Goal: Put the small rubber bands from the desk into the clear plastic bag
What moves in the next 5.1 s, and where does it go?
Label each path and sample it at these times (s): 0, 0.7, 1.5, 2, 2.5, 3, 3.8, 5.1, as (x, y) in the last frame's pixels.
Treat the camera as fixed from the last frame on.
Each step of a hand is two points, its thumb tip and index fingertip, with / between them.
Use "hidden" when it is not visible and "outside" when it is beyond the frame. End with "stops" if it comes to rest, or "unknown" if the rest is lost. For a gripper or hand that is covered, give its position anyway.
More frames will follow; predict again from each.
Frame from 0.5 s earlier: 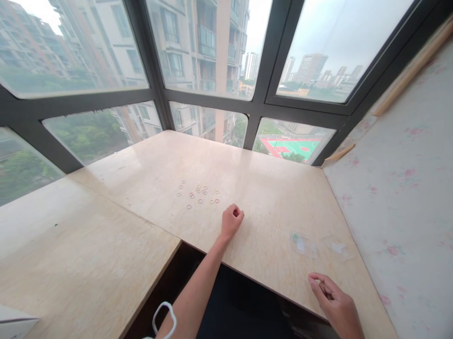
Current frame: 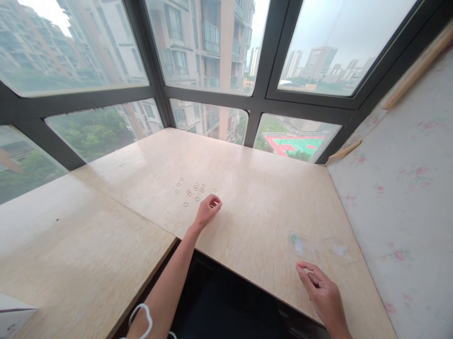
small rubber band: (186, 204) (186, 204) (194, 201) (276, 215) (313, 236) hidden hidden hidden
small rubber band: (197, 199) (197, 199) (197, 199) (197, 199) (197, 199) (197, 199) (197, 199) (252, 205)
left hand: (220, 204)/(219, 204) (183, 201)/(185, 201) (195, 196)/(194, 199) (278, 213)/(274, 210) (312, 235)/(313, 236) (272, 226)/(272, 229) (252, 228)/(251, 230) (254, 226)/(253, 229)
right hand: (298, 269)/(296, 269) (299, 269)/(299, 268) (300, 267)/(298, 268) (302, 265)/(297, 266) (303, 265)/(298, 266) (303, 263)/(299, 265) (204, 202)/(201, 201) (255, 208)/(255, 208)

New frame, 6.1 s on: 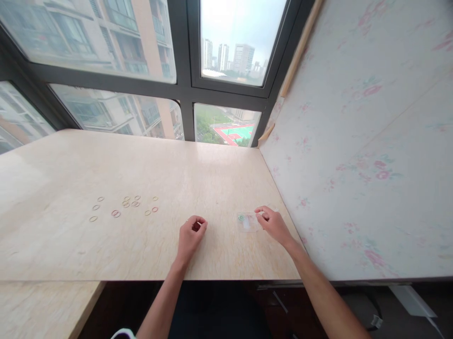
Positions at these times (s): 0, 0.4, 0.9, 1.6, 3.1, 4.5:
small rubber band: (118, 215) (118, 215) (116, 216) (115, 219) (246, 212) hidden
left hand: (205, 223)/(204, 226) (206, 225)/(205, 227) (136, 213)/(137, 212) (116, 219)/(118, 221) (248, 207)/(246, 209) (219, 224)/(220, 241)
right hand: (257, 215)/(255, 216) (269, 224)/(268, 224) (267, 227)/(267, 224) (266, 227)/(267, 225) (267, 224)/(265, 224) (222, 229)/(219, 233)

